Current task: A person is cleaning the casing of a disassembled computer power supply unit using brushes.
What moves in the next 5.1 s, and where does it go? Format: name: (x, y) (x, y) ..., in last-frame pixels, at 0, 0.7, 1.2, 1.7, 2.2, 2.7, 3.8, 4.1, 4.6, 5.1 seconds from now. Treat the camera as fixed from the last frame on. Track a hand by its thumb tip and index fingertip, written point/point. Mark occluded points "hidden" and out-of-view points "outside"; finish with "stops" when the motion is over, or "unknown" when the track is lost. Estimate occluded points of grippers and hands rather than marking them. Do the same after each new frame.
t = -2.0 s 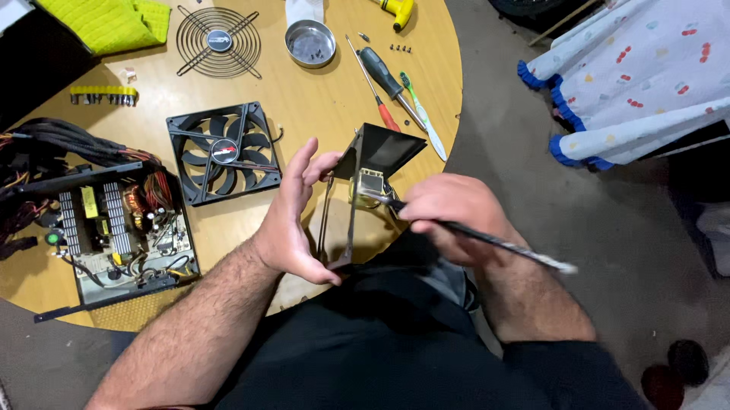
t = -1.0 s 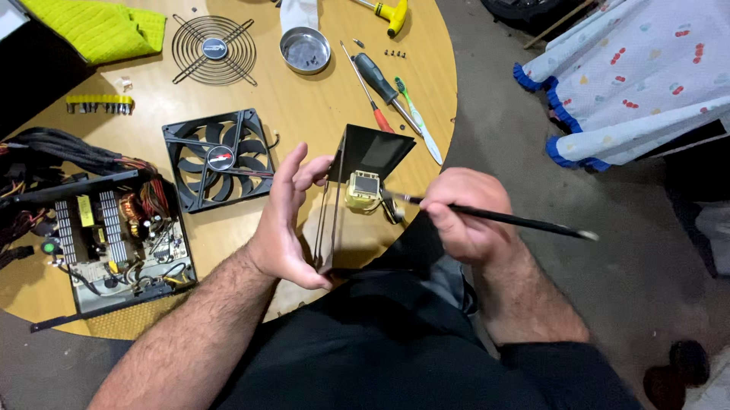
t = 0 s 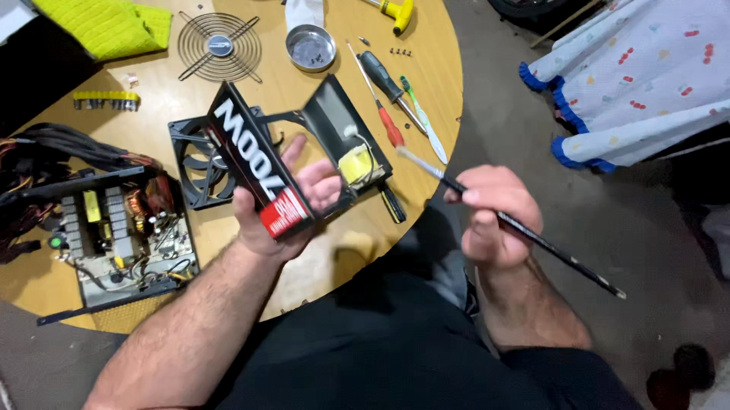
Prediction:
black 700W power supply cover: (299, 162) (298, 162) (316, 180) (319, 196) (355, 223) (342, 235) (345, 233) (356, 214) (344, 226) (345, 225)
long black paintbrush: (510, 222) (476, 261) (453, 190) (410, 235) (444, 224) (439, 175) (409, 187) (398, 182) (362, 194) (373, 193)
left hand: (238, 204)/(302, 133) (233, 197)/(308, 141) (308, 269)/(284, 134) (356, 262)/(287, 141) (275, 271)/(314, 130) (276, 221)/(321, 138) (316, 192)/(327, 164) (303, 168)/(307, 170) stops
right hand: (481, 218)/(463, 202) (435, 263)/(416, 234) (414, 251)/(437, 160) (361, 300)/(387, 230) (393, 301)/(422, 242) (503, 233)/(454, 197) (430, 182)/(424, 186) (428, 170)/(412, 176) (379, 198)/(356, 202) (384, 191)/(382, 201)

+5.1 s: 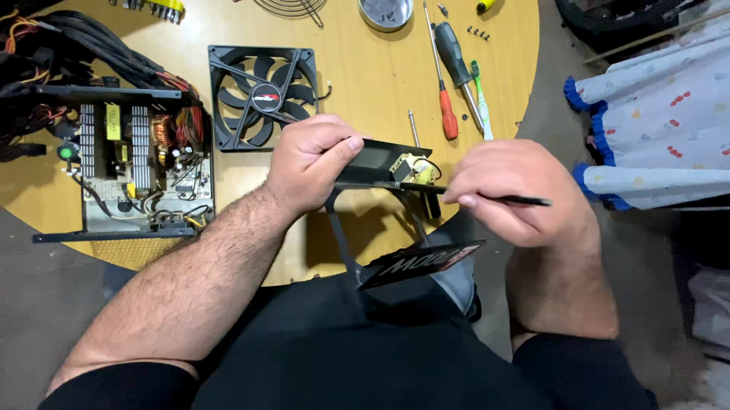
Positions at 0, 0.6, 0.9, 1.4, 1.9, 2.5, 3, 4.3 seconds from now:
long black paintbrush: (445, 191) (467, 216) (480, 218) (488, 227) (527, 248) (534, 246) (529, 237) (507, 230)
left hand: (358, 139)/(362, 148) (360, 138)/(362, 149) (359, 138)/(371, 152) (346, 136)/(361, 145) stops
right hand: (462, 194)/(449, 203) (473, 222)/(457, 222) (493, 225)/(473, 227) (500, 242)/(476, 236) (530, 255)/(523, 252) (534, 250)/(517, 247) (530, 242)/(513, 243) (512, 234)/(493, 234)

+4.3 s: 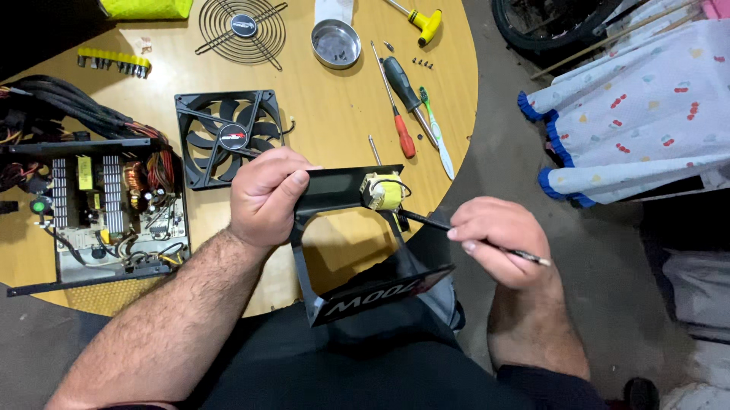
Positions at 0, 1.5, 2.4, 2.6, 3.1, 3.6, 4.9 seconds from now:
black 700W power supply cover: (356, 243) (357, 229) (360, 223) (359, 221) (359, 222) (354, 221) (352, 223)
long black paintbrush: (462, 233) (417, 224) (486, 154) (459, 167) (442, 146) (489, 133) (446, 105)
black and yellow screwdriver: (388, 187) (388, 187) (388, 187) (411, 189) (387, 160) (380, 157) (380, 157)
right hand: (467, 236)/(451, 239) (418, 227)/(407, 225) (453, 206)/(457, 193) (429, 215)/(434, 201) (405, 189)/(414, 178) (492, 170)/(473, 147) (443, 156)/(447, 151)

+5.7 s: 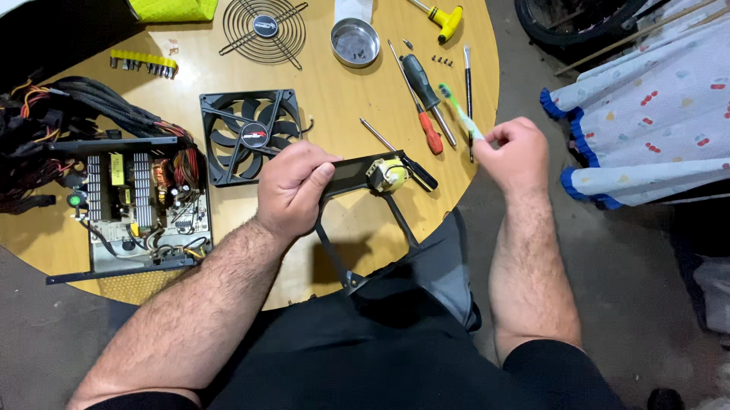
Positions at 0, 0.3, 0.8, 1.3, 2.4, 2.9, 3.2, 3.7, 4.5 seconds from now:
black 700W power supply cover: (370, 222) (373, 226) (375, 233) stops
green and white toothbrush: (465, 118) (480, 160) (398, 206) (369, 207) (370, 214) (422, 199) (417, 202) (440, 191) (442, 209)
left hand: (328, 161)/(342, 162) (320, 155)/(337, 157) (319, 160)/(336, 163) (315, 159)/(332, 161) (320, 162)/(338, 166) (310, 156)/(328, 159) (318, 162)/(335, 165) (317, 162)/(335, 165) (311, 158)/(328, 160)
right hand: (480, 145)/(487, 145) (496, 181)/(505, 178) (430, 215)/(426, 204) (413, 214)/(405, 218) (429, 222)/(405, 223) (473, 209)/(452, 204) (462, 209)/(445, 208) (479, 188)/(471, 190) (467, 205)/(460, 203)

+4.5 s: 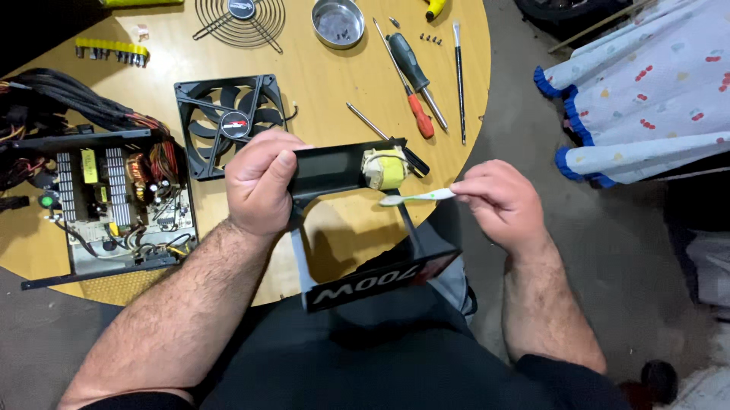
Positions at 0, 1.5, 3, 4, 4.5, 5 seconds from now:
black 700W power supply cover: (363, 228) (362, 236) (352, 213) (360, 199) (370, 196) (367, 189)
green and white toothbrush: (431, 196) (400, 192) (456, 234) (456, 192) (483, 185) (390, 256)
left hand: (290, 149)/(310, 150) (295, 153)/(316, 157) (279, 178)/(294, 166) (345, 303)/(273, 186) (364, 285)/(289, 182) (362, 276)/(292, 181)
right hand: (457, 191)/(450, 189) (431, 191)/(421, 186) (435, 258)/(436, 209) (412, 218)/(418, 192) (444, 243)/(441, 184) (425, 282)/(407, 260)

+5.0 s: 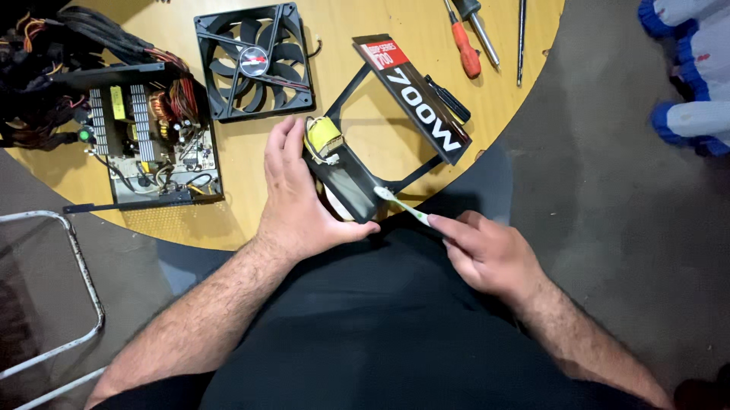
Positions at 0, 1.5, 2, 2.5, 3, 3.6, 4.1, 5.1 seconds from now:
black 700W power supply cover: (386, 134) (382, 131) (384, 132) (274, 104) (162, 119) (105, 137) (348, 148) (398, 139)
green and white toothbrush: (415, 213) (411, 207) (411, 206) (513, 187) (379, 125) (380, 101) (532, 162) (400, 215)
left hand: (378, 230)/(302, 122) (386, 221)/(310, 128) (385, 224)/(309, 128) (260, 231)/(203, 106) (152, 293)/(99, 132) (189, 310)/(67, 155) (330, 249)/(210, 125) (389, 227)/(326, 123)
right hand: (452, 244)/(433, 218) (442, 237)/(420, 215) (448, 230)/(423, 213) (491, 234)/(488, 251) (373, 179)/(397, 198) (349, 154)/(358, 182) (509, 198)/(472, 197) (431, 241)/(412, 214)

